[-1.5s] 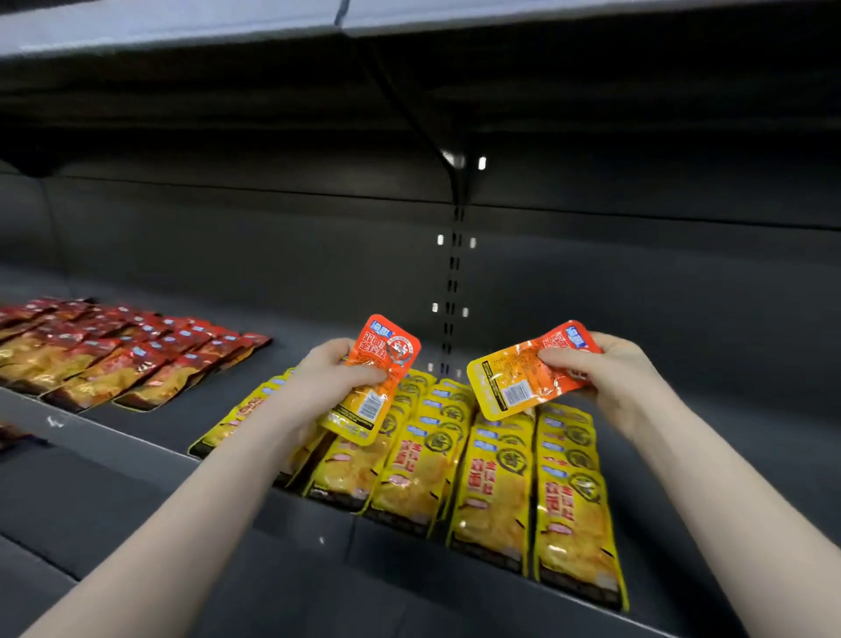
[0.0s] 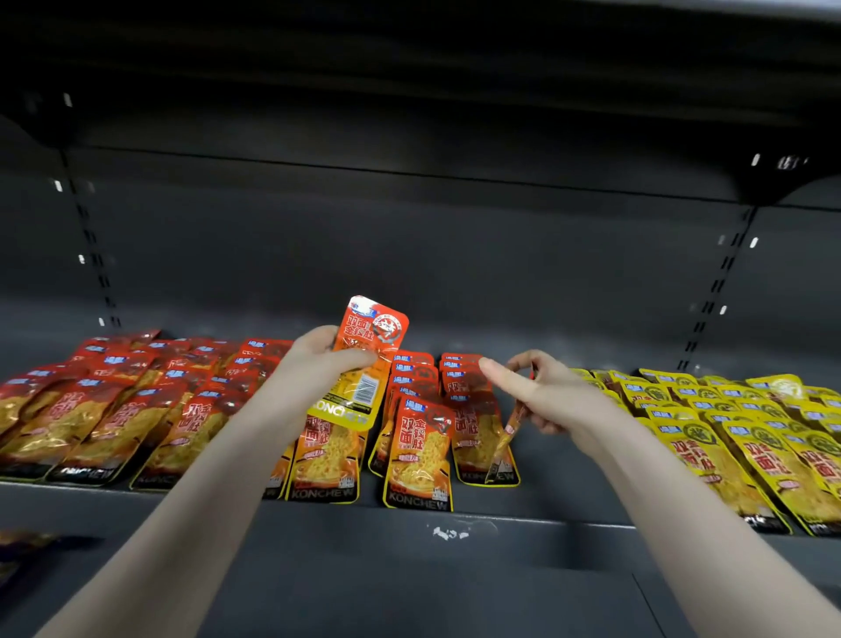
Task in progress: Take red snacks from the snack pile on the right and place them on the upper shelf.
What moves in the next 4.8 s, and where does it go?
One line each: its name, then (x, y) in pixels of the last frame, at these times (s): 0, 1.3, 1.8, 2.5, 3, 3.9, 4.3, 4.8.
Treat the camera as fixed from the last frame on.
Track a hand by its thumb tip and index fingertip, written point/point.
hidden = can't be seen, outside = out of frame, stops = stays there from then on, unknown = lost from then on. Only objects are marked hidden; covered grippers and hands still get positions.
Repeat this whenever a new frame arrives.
red snack packet: (509, 434) (492, 453) (504, 459) (504, 459) (504, 459) hidden hidden hidden
red snack packet: (360, 363) (392, 383) (451, 408) (508, 442) (511, 421) (496, 451) (490, 455) (491, 458)
left hand: (379, 357)/(375, 349) (406, 372)/(398, 364) (458, 389)/(450, 371) (506, 391)/(505, 391) (531, 370)/(494, 368) (498, 398)/(499, 391) (490, 407)/(484, 385) (502, 427)/(479, 380)
right hand: (477, 356)/(501, 375) (477, 464)/(484, 394) (508, 422)/(521, 377) (561, 413)/(562, 405) (563, 403)/(565, 397) (561, 405)/(562, 406) (554, 409)/(559, 411) (556, 418)/(558, 421)

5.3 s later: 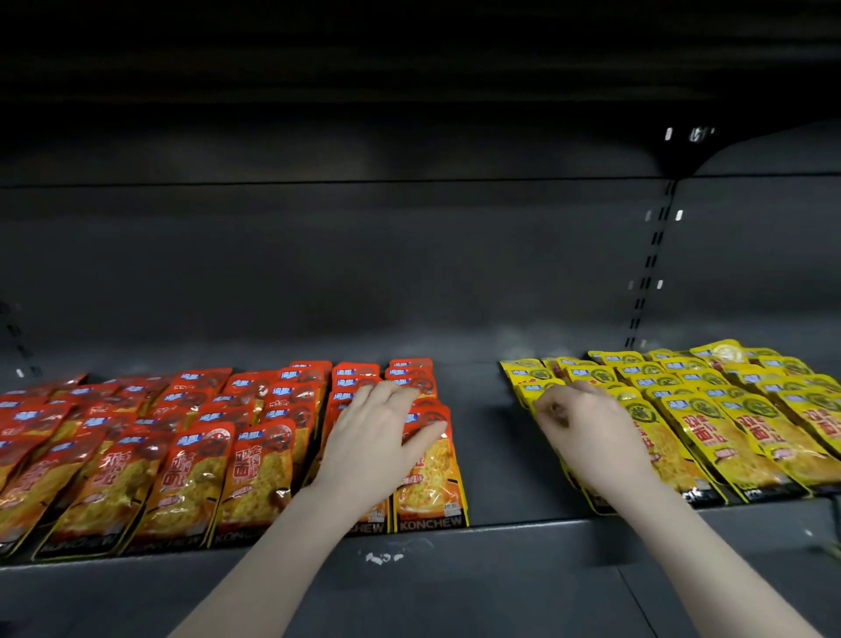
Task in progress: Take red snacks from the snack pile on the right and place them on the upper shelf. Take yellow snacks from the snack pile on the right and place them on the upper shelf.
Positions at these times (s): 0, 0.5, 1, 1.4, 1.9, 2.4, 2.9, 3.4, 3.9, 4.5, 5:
left hand: (445, 412)/(424, 373) (629, 399)/(588, 368) outside outside outside outside outside outside outside outside outside
right hand: (541, 408)/(538, 407) (782, 446)/(799, 433) outside outside outside outside outside outside outside outside outside

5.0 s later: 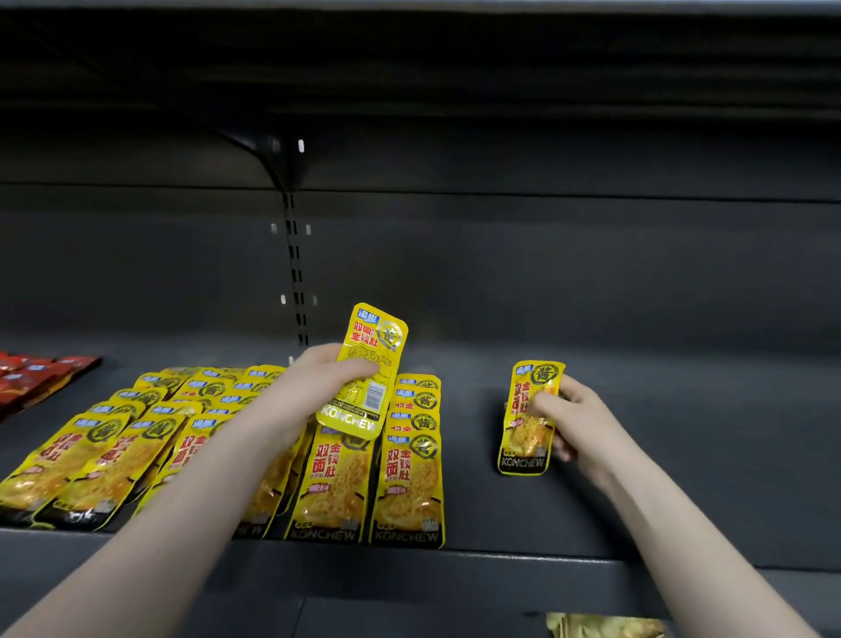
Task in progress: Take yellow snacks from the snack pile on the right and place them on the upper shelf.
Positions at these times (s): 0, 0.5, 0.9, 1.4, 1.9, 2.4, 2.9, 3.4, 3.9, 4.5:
yellow snack packet: (363, 370) (345, 353) (343, 353) (341, 360) (347, 362) (404, 360) (462, 385) (489, 403) (475, 416) (472, 408)
yellow snack packet: (531, 417) (486, 404) (480, 405) (473, 371) (456, 390) (439, 386) (479, 399) (479, 399) hidden hidden
left hand: (379, 366)/(385, 373) (361, 349)/(367, 356) (357, 349)/(363, 356) (355, 356)/(361, 363) (360, 357)/(366, 363) (409, 351)/(408, 347) (466, 365)/(465, 353) (492, 371)/(477, 374) (456, 375)/(463, 384) (462, 375)/(475, 365)
right hand: (535, 410)/(529, 404) (485, 401)/(487, 399) (493, 419)/(521, 418) (498, 378)/(511, 380) (485, 409)/(501, 403) (475, 384)/(491, 387) (569, 403)/(569, 406) (563, 404)/(565, 400) (562, 405)/(564, 400) (510, 403)/(519, 400)

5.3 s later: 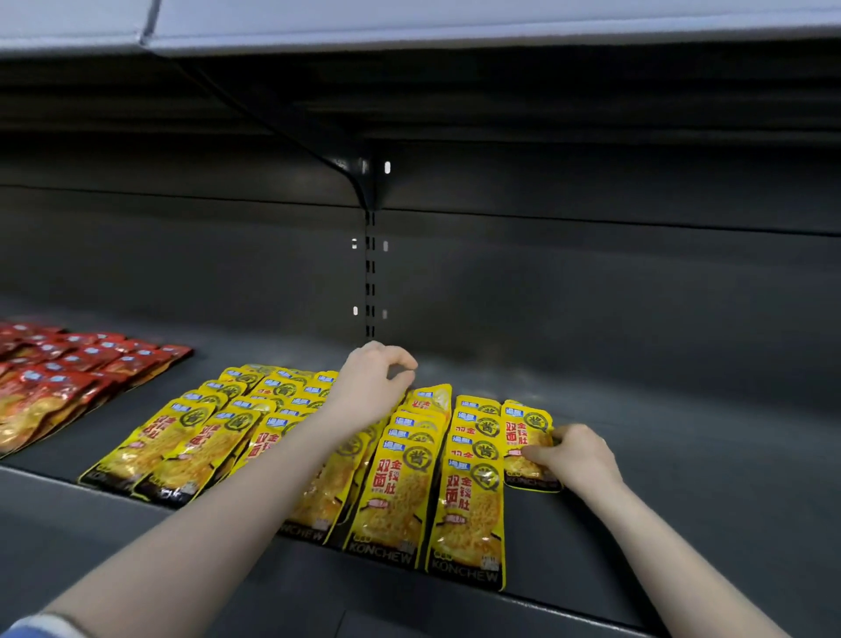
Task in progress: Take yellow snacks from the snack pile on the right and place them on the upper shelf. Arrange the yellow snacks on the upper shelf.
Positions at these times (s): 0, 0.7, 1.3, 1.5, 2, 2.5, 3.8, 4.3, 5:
left hand: (409, 368)/(418, 364) (192, 369)/(213, 369) (195, 390)/(218, 384) (181, 399)/(221, 391) (159, 411)/(234, 387) (228, 358)/(245, 353) (242, 352)/(259, 346) (311, 371)/(329, 357) (333, 374)/(340, 381)
right hand: (521, 446)/(542, 457) (381, 403)/(391, 397) (285, 400)/(292, 395) (224, 409)/(258, 391) (166, 439)/(244, 401) (310, 363)/(311, 375) (368, 368)/(361, 366) (410, 385)/(400, 386) (399, 377)/(390, 382)

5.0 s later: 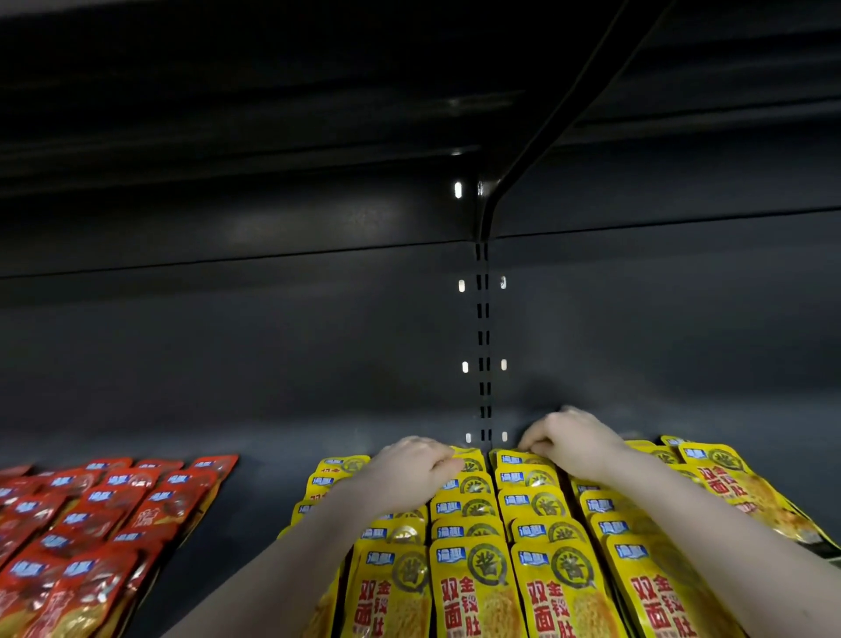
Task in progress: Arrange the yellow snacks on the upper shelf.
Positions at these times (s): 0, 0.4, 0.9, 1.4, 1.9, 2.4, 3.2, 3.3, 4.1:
left hand: (460, 456)/(453, 459) (454, 446)/(442, 469) (466, 438)/(463, 436) (491, 436)/(491, 425) (497, 428)/(500, 417) (486, 427)/(494, 417) (478, 437)/(486, 428) (478, 438)/(484, 428) (458, 446)/(461, 437)
right hand: (530, 438)/(513, 444) (536, 440)/(495, 447) (591, 429)/(571, 433) (602, 430)/(586, 415) (590, 453)/(592, 457) (596, 457)/(609, 468) (594, 449)/(581, 440) (596, 450)/(583, 448) (680, 451)/(680, 460)

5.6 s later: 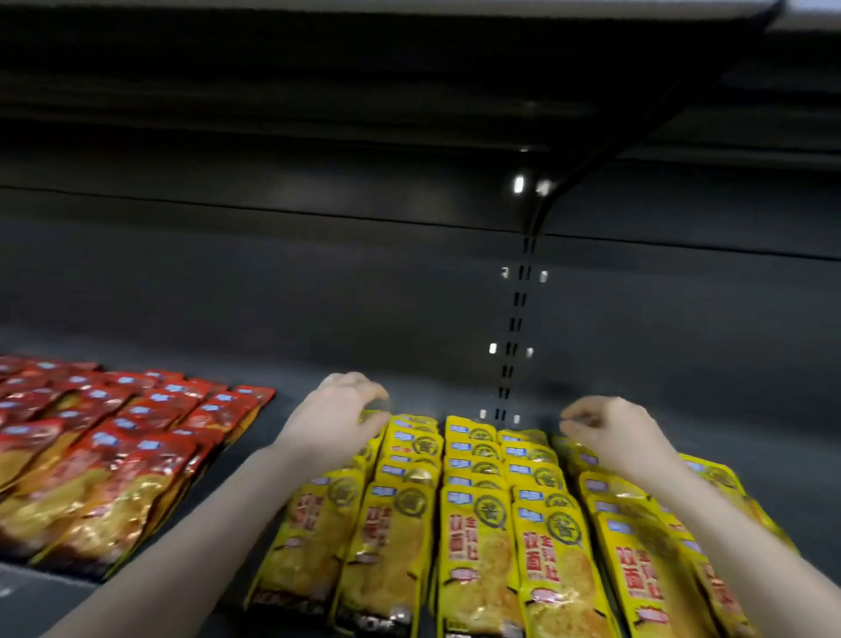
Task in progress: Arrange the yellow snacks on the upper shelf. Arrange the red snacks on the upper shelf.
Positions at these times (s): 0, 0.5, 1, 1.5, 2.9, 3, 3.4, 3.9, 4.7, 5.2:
left hand: (390, 402)/(390, 385) (100, 386)/(116, 372) (78, 401)/(119, 387) (94, 418)/(139, 409) unknown
right hand: (564, 422)/(561, 421) (288, 409)/(291, 406) (197, 426)/(189, 437) (180, 413)/(169, 421) outside/(97, 413) outside/(97, 409) outside/(74, 399) outside/(62, 396) (53, 385)/(68, 386) (134, 361)/(128, 370)

